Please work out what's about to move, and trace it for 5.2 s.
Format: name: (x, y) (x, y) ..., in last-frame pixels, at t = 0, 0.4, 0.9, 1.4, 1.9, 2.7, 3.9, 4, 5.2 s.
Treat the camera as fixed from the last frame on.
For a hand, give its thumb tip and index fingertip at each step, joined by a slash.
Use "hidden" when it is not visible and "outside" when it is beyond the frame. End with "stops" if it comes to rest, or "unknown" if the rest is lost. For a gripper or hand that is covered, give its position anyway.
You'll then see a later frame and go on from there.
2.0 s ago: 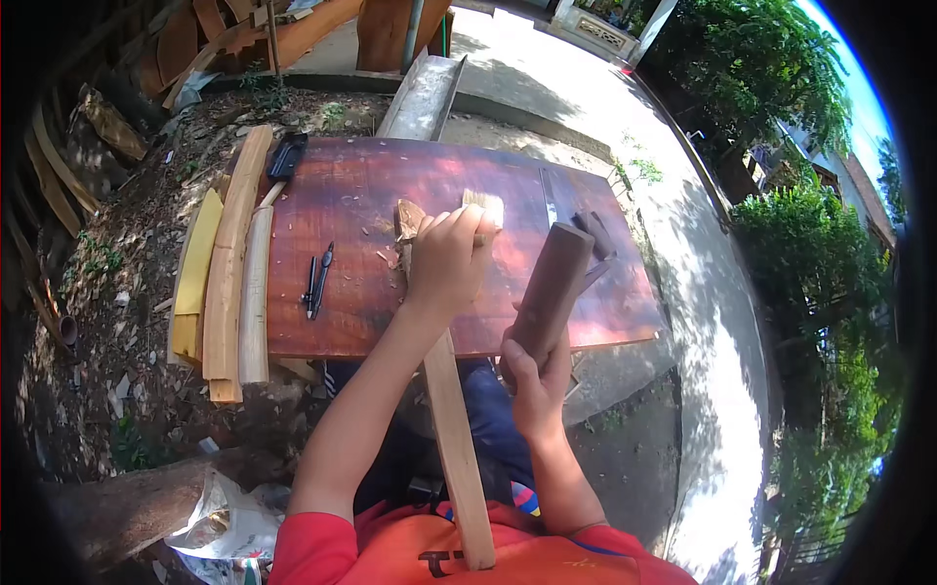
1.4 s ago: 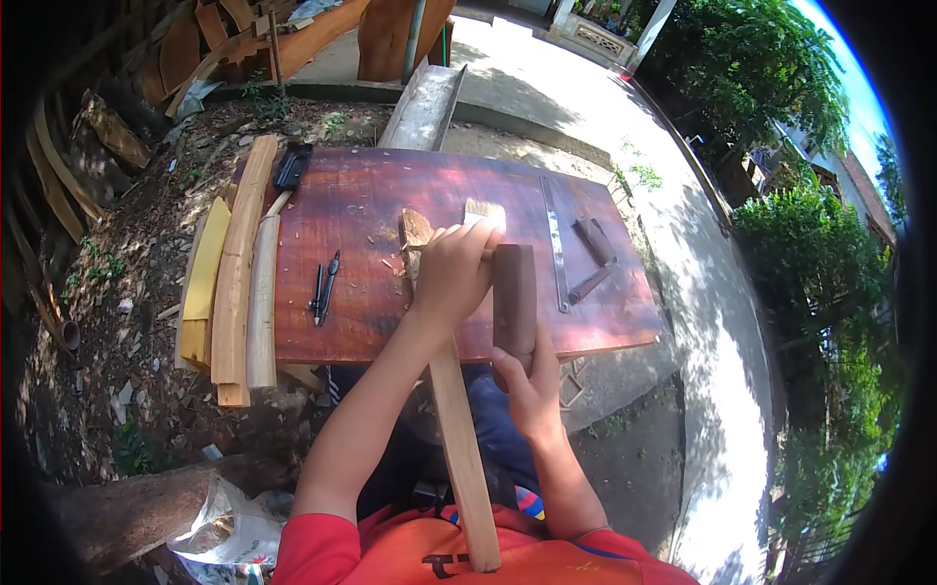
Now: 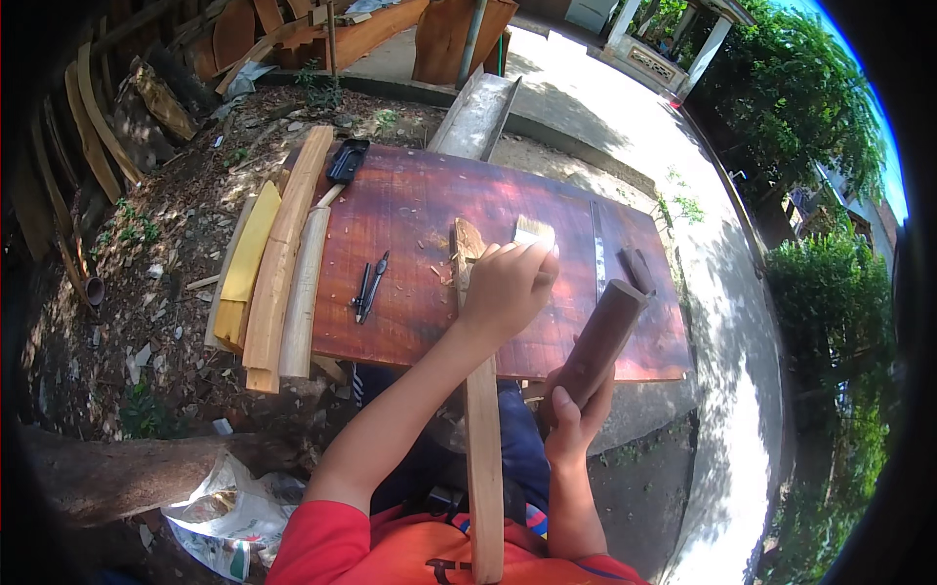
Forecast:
dark wooden mallet block: (594, 351) (575, 347) (571, 345) (566, 355) (611, 363) (562, 335) (589, 340) (560, 332) (583, 338)
left hand: (556, 258)/(538, 271) (556, 264)/(535, 278) (552, 266)/(550, 269) (560, 265)/(553, 271) (554, 258)/(547, 264) (549, 261)/(536, 266) (559, 261)/(555, 259) (556, 259)/(551, 259) (566, 270)/(558, 270)
right hand: (558, 388)/(590, 347) (544, 393)/(570, 357) (550, 377)/(567, 344) (546, 386)/(558, 359) (580, 398)/(604, 339) (533, 375)/(555, 341) (563, 364)/(580, 324) (546, 365)/(564, 325) (569, 358)/(568, 329)

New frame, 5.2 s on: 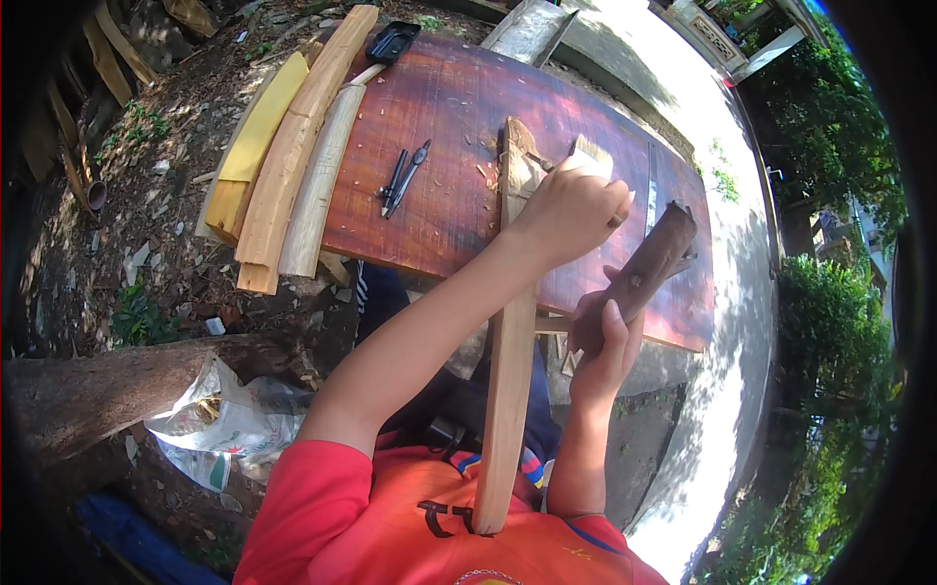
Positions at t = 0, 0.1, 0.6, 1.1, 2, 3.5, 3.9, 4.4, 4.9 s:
dark wooden mallet block: (634, 281) (634, 280) (691, 289) (610, 270) (657, 292) (628, 268) (647, 274) (616, 263) (585, 266)
wood-handled chisel: (574, 190) (572, 184) (573, 187) (567, 180) (559, 174) (559, 183) (572, 180) (563, 191) (556, 184)
left hand: (626, 203)/(616, 201) (628, 197)/(612, 198) (624, 195)/(612, 196) (615, 182)/(608, 183) (608, 171)/(593, 174) (621, 197)/(609, 183) (622, 190)/(612, 185) (599, 209)/(597, 201) (600, 203)/(599, 194)
right hand: (619, 300)/(617, 267) (617, 300)/(616, 268) (678, 310)/(669, 269) (602, 312)/(611, 282) (626, 312)/(630, 274) (601, 297)/(603, 262) (627, 296)/(622, 258) (579, 294)/(585, 266) (545, 298)/(557, 269)

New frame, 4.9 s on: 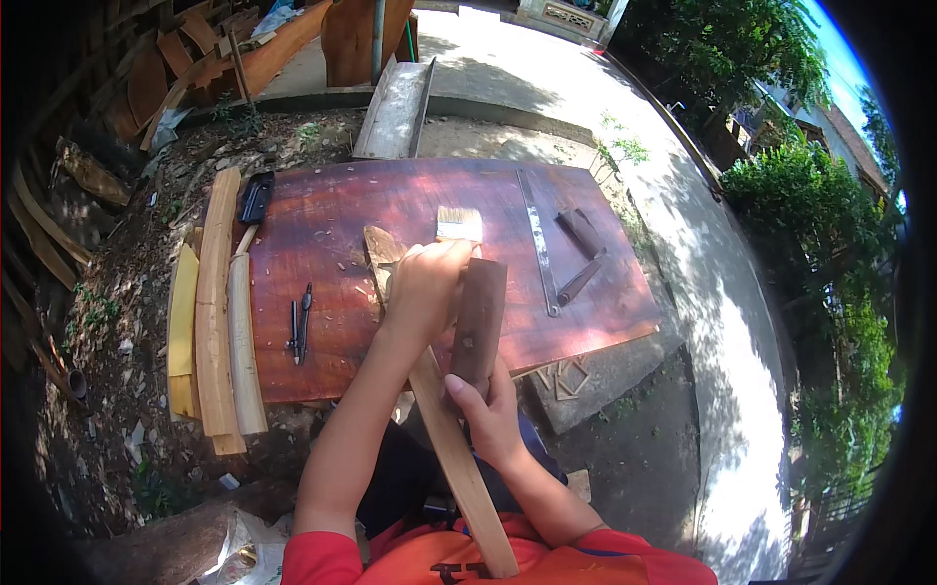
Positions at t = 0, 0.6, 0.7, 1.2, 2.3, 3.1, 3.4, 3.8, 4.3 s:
dark wooden mallet block: (477, 332) (448, 349) (451, 353) (460, 368) (507, 361) (526, 347) (518, 345) (512, 304) (548, 324)
wood-handled chisel: (427, 269) (402, 268) (406, 272) (409, 280) (441, 295) (446, 262) (446, 270) (433, 267) (446, 264)
long curved wooden piece with carved end: (432, 401) (432, 401) (432, 401) (428, 429) (448, 435) stops
left hand: (473, 265)/(470, 256) (476, 273)/(460, 275) (478, 282)/(461, 284) (489, 284)/(463, 295) (513, 324)/(503, 317) (496, 242)/(480, 253) (497, 250)/(481, 258) (479, 242)/(464, 255) (483, 254)/(476, 258)
right hand: (450, 378)/(456, 345) (433, 396)/(444, 365) (435, 402)/(444, 371) (442, 418)/(449, 378) (490, 403)/(489, 367) (500, 385)/(503, 345) (496, 384)/(502, 344) (498, 348)/(507, 319) (507, 352)/(518, 320)

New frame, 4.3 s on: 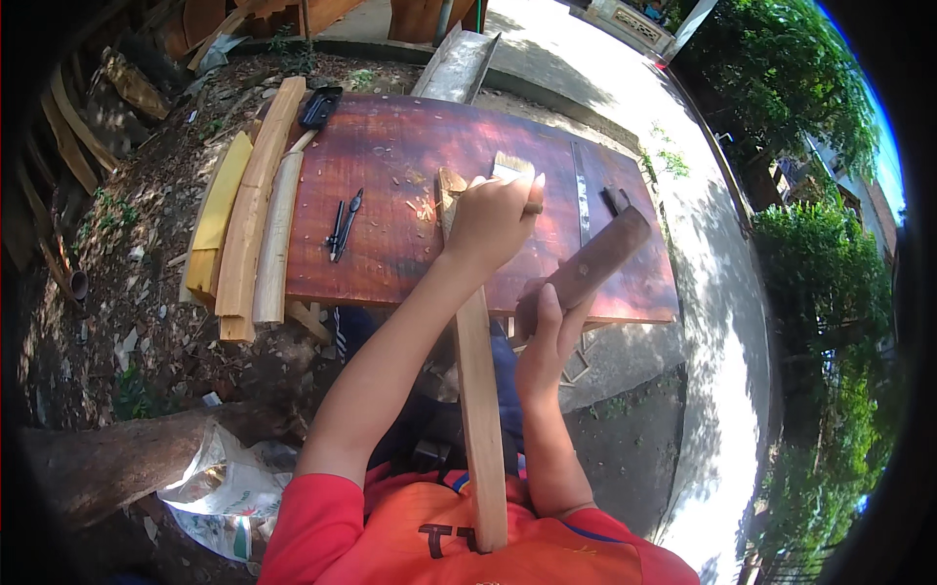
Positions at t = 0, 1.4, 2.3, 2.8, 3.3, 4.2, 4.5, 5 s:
dark wooden mallet block: (584, 271) (560, 273) (555, 278) (595, 259) (597, 273) (589, 264) (599, 257) (601, 255)
right hand: (542, 287)/(556, 263) (542, 293)/(530, 278) (560, 298)/(538, 285) (598, 285)/(578, 261) (563, 289)/(559, 268) (573, 292)/(567, 267) (585, 285)/(579, 261) (575, 285)/(569, 260)

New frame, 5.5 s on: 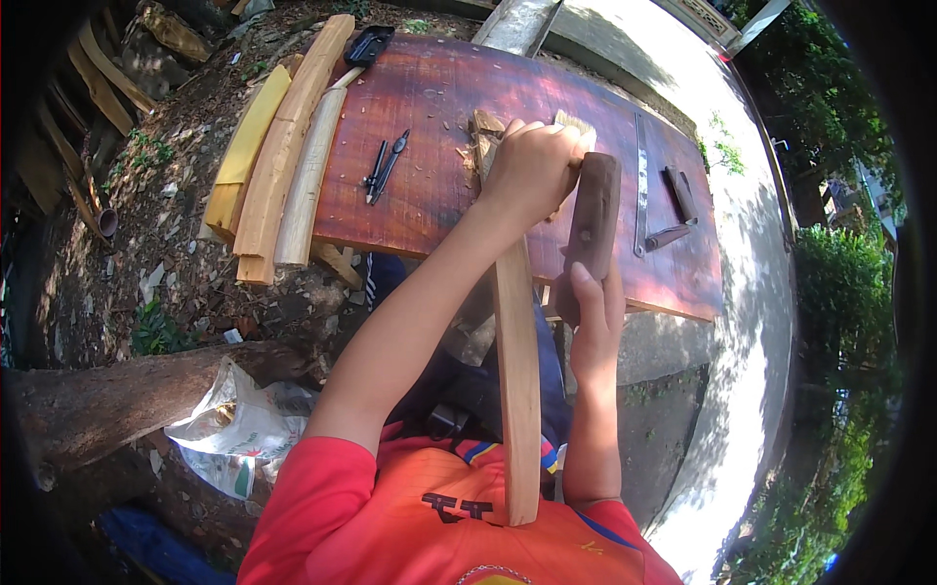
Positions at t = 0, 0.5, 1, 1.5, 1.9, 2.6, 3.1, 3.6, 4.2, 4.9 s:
dark wooden mallet block: (589, 234) (634, 248) (603, 239) (588, 240) (590, 250) (558, 242) (558, 244) (552, 250) (554, 250) (562, 249)
wood-handled chisel: (534, 152) (539, 151) (539, 154) (534, 154) (535, 155) (546, 148) (548, 153) (550, 160) (547, 163) (516, 158)
left hand: (588, 154)/(581, 157) (586, 151)/(582, 156) (590, 154)/(575, 158) (588, 148)/(562, 157) (590, 149)/(563, 160) (587, 160)/(588, 155) (591, 163)/(577, 165) (587, 171)/(576, 169) (583, 170)/(573, 170) (593, 188)/(579, 190)
right hand: (599, 268)/(586, 243) (609, 273)/(605, 244) (592, 272)/(588, 250) (568, 278)/(576, 257) (572, 289)/(583, 264) (536, 283)/(558, 250) (536, 282)/(557, 255) (528, 287)/(546, 262) (531, 287)/(547, 264) (541, 290)/(556, 256)

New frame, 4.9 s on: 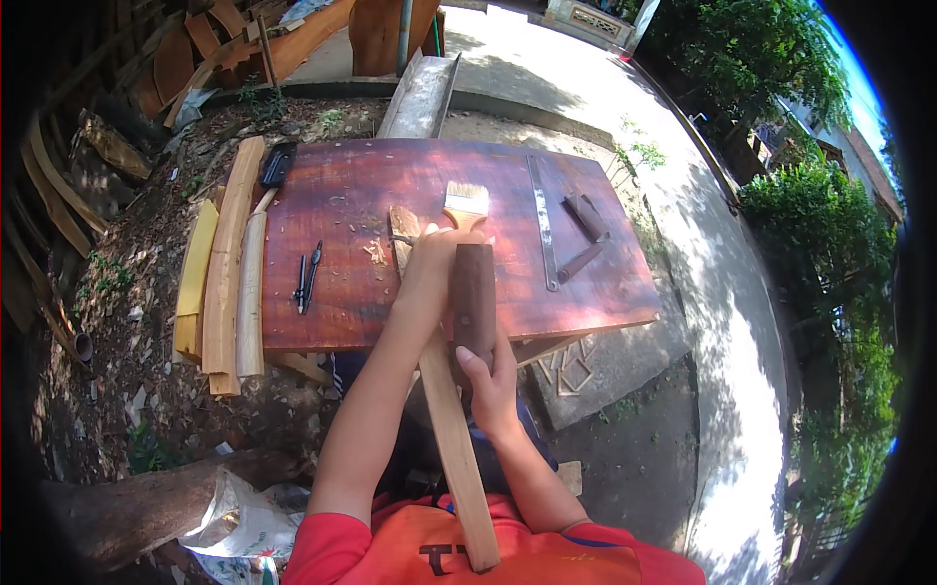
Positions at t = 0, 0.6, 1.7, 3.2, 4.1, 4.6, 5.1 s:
dark wooden mallet block: (473, 310) (477, 311) (508, 316) (511, 284) (492, 290) stops
wood-handled chisel: (416, 241) (423, 244) (456, 237) (448, 238) stops
left hand: (490, 246)/(480, 252) (483, 265)/(475, 263) (504, 212)/(488, 232) (493, 228)/(477, 234) (495, 249)/(494, 237) (497, 243)/(490, 235) (498, 239)/(490, 234)
right hand: (462, 351)/(471, 317) (464, 347)/(472, 313) (495, 347)/(492, 315) (493, 325)/(505, 300) (475, 330)/(487, 304) stops

